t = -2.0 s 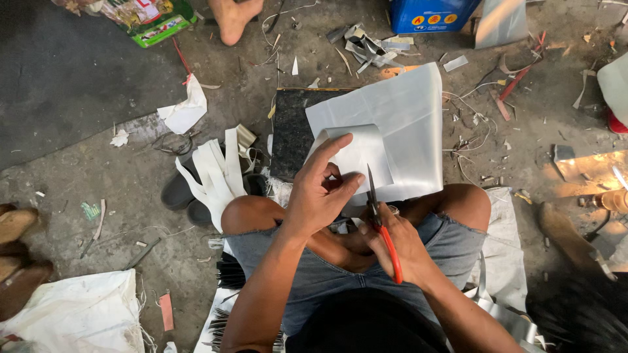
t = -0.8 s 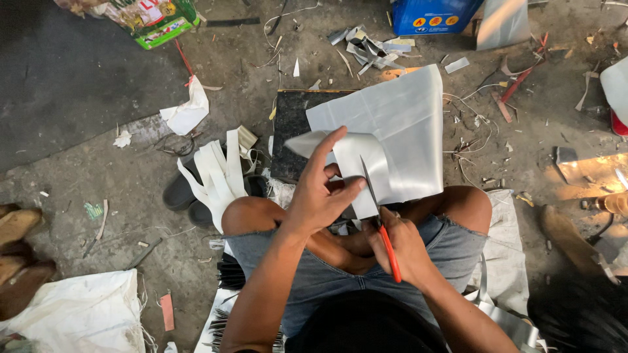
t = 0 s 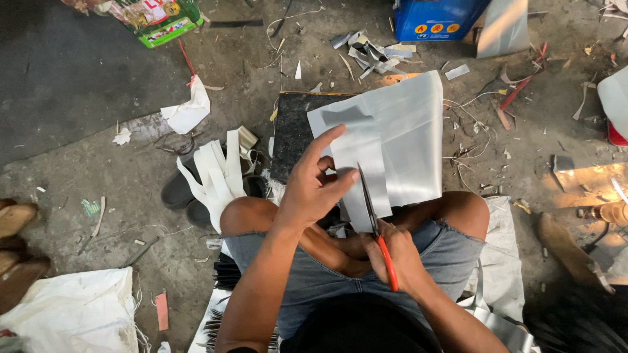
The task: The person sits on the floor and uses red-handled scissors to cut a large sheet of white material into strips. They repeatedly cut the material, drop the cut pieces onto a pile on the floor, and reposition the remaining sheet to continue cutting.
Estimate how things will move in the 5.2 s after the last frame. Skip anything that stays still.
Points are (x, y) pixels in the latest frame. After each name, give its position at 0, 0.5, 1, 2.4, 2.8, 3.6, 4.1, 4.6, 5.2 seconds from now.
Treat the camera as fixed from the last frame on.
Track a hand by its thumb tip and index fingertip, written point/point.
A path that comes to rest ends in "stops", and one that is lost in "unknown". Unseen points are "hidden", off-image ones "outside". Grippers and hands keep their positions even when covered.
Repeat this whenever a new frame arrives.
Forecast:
red-handled scissors: (376, 227) (382, 219) (379, 219) (376, 201) (373, 209) (370, 205) (369, 206) (386, 231) (412, 253)
white strip piece: (359, 176) (366, 176) (362, 166) (363, 152) (354, 162) (345, 176) (343, 182) (310, 202) (193, 169)
left hand: (354, 177)/(341, 130) (373, 194)/(360, 140) (364, 183)/(354, 135) (367, 178)/(351, 130) (355, 165)/(346, 131) (355, 183)/(334, 147) (351, 185)/(340, 155) (305, 201)/(308, 189) (202, 203)/(199, 186)
right hand: (366, 237)/(369, 229) (372, 228)/(374, 215) (367, 227)/(372, 228) (361, 213)/(373, 204) (363, 218)/(366, 214) (355, 215)/(358, 204) (355, 215)/(358, 209) (371, 239)/(371, 251) (397, 255)/(400, 261)

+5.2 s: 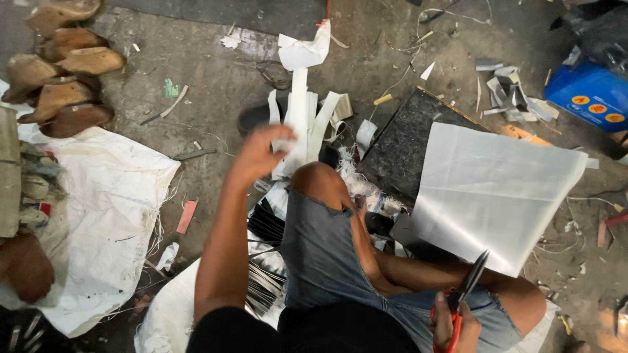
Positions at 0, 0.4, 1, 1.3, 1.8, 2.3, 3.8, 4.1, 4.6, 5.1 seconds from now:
red-handled scissors: (456, 302) (448, 292) (430, 319) (422, 281) (420, 284) (430, 262) (425, 218) (415, 220) (425, 202) (439, 183)
large white sheet: (491, 192) (491, 192) (478, 184) (470, 182) (474, 181) (473, 187) (483, 187) (483, 186) (481, 194) (490, 196)
left hand: (289, 151)/(296, 134) (406, 232)/(392, 210) (427, 238)/(403, 200) (425, 242)/(423, 223) (427, 245)/(426, 225) (432, 237)/(426, 214) (435, 199)/(429, 179) (430, 198)/(425, 176) (424, 198)/(421, 176) (425, 197)/(420, 177)
right hand: (441, 296)/(438, 302) (430, 300)/(451, 293) (427, 329)/(415, 331) (414, 290)/(415, 301) (414, 293)/(415, 304) (421, 269)/(419, 265) (420, 236)/(420, 234) (411, 243)/(414, 233) (422, 219)/(422, 219) (434, 200)/(434, 217)

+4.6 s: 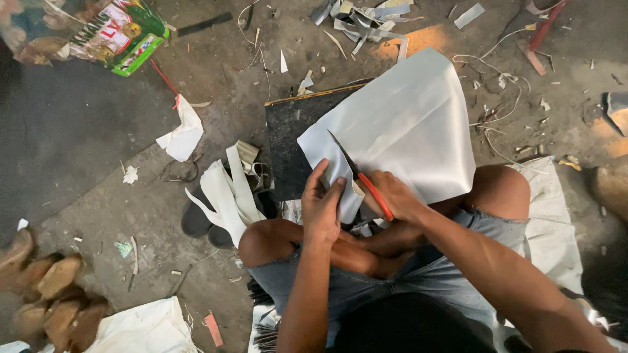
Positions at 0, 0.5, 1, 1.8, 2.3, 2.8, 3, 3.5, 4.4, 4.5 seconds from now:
red-handled scissors: (357, 174) (348, 156) (351, 155) (447, 140) (455, 101) (400, 185) (404, 195) (374, 190) (371, 186) (371, 179)
large white sheet: (397, 132) (405, 129) (414, 129) (416, 107) stops
white strip piece: hidden hidden (333, 172) (383, 145) (384, 174) (306, 124) (307, 116) (330, 138) (308, 123) (313, 127)
left hand: (341, 181)/(329, 162) (338, 182)/(329, 164) (341, 191)/(329, 169) (385, 217)/(344, 168) (366, 224)/(362, 193) (306, 160)/(280, 111) (310, 148)/(284, 97) (334, 177)/(307, 113) (313, 150)/(276, 89) (316, 154)/(274, 93)
right hand: (363, 192)/(367, 189) (352, 175)/(367, 187) (350, 166)/(356, 169) (401, 168)/(412, 138) (424, 112)/(423, 118) (391, 198)/(395, 211) (389, 208)/(392, 211) (361, 206)/(360, 182) (363, 202)/(368, 199) (361, 197)/(367, 190)

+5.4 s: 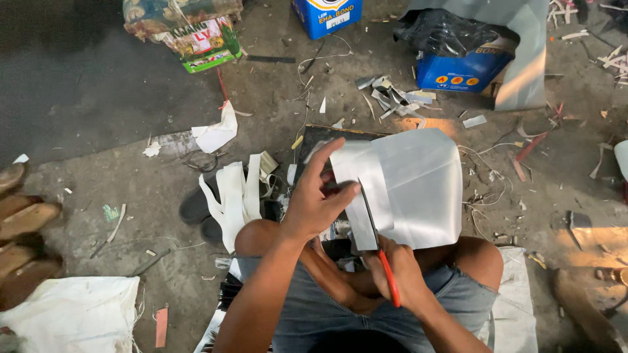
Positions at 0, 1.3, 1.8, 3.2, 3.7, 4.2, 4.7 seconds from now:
red-handled scissors: (378, 243) (385, 230) (383, 237) (384, 230) (404, 254) (444, 287) (442, 294)
white strip piece: (361, 188) (372, 178) (368, 179) (363, 200) (308, 206) (218, 188) (189, 198)
left hand: (356, 189)/(341, 143) (373, 208)/(362, 154) (365, 194)/(354, 147) (373, 216)/(353, 159) (299, 203)/(299, 192) (213, 182)/(209, 175) (182, 193)/(175, 184)
right hand: (369, 256)/(370, 247) (380, 243)/(383, 223) (378, 254)/(379, 248) (373, 239)/(377, 240) (391, 258)/(393, 271) (428, 290)/(429, 298) (428, 295)/(435, 301)

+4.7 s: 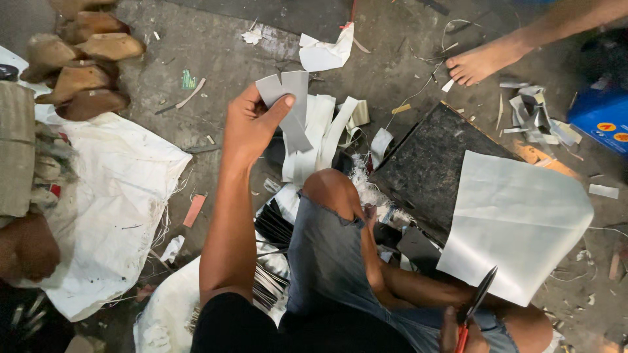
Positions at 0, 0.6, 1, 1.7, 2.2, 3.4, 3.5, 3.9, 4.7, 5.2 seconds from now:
red-handled scissors: (466, 318) (454, 316) (449, 323) (470, 349) (430, 332) (420, 317) (420, 316) (424, 305) (422, 289) (427, 276)
large white sheet: (512, 222) (512, 222) (512, 222) (512, 222) (502, 218) (498, 221) (499, 220) (494, 225) (496, 228) (504, 226)
white strip piece: (289, 106) (292, 99) (308, 128) hidden hidden hidden hidden hidden hidden hidden
left hand: (291, 100)/(287, 86) (295, 79)/(290, 76) (282, 175)/(291, 160) (443, 263)/(430, 242) (442, 262)/(439, 246) (438, 276)/(440, 250) (439, 276)/(440, 250) (439, 269)/(439, 241) (439, 254)/(440, 228) (441, 253)/(441, 229)
right hand: (452, 312)/(453, 318) (440, 312)/(451, 309) (437, 311)/(445, 319) (452, 345)/outside (421, 337)/(417, 337) (410, 321)/(408, 329) (410, 320)/(408, 328) (415, 309)/(409, 305) (413, 295)/(413, 303) (419, 285)/(416, 289)

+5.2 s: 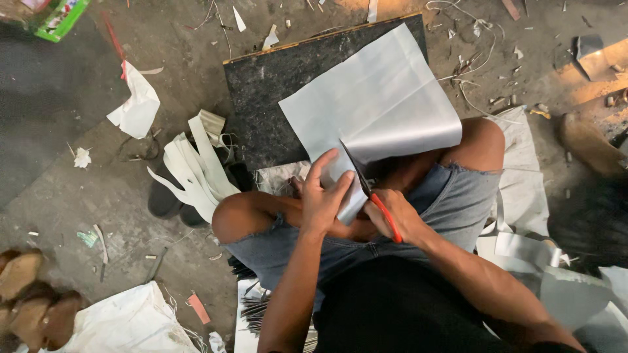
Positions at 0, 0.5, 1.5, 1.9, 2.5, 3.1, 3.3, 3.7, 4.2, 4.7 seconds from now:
red-handled scissors: (369, 191) (353, 175) (341, 149) (336, 140) (335, 136) (352, 170) (371, 173) (360, 223) (356, 209) (360, 211)
white strip piece: hidden hidden hidden hidden (315, 149) (309, 181) (320, 190) (293, 160) (310, 167) (308, 168)
left hand: (351, 173)/(337, 151) (336, 156)/(321, 134) (326, 152)/(316, 133) (320, 152)/(314, 134) (314, 170)/(307, 150) (312, 206)/(276, 160) (321, 210)/(297, 165) (293, 183)/(271, 143) (316, 193)/(287, 143) (309, 186)/(277, 136)
right hand: (367, 206)/(371, 208) (356, 190)/(360, 186) (346, 167)/(347, 168) (331, 153)/(342, 168) (344, 178)/(341, 155) (340, 188)/(330, 176) (337, 198)/(341, 189) (350, 236)/(348, 218) (344, 225)/(353, 207) (353, 226)/(350, 216)

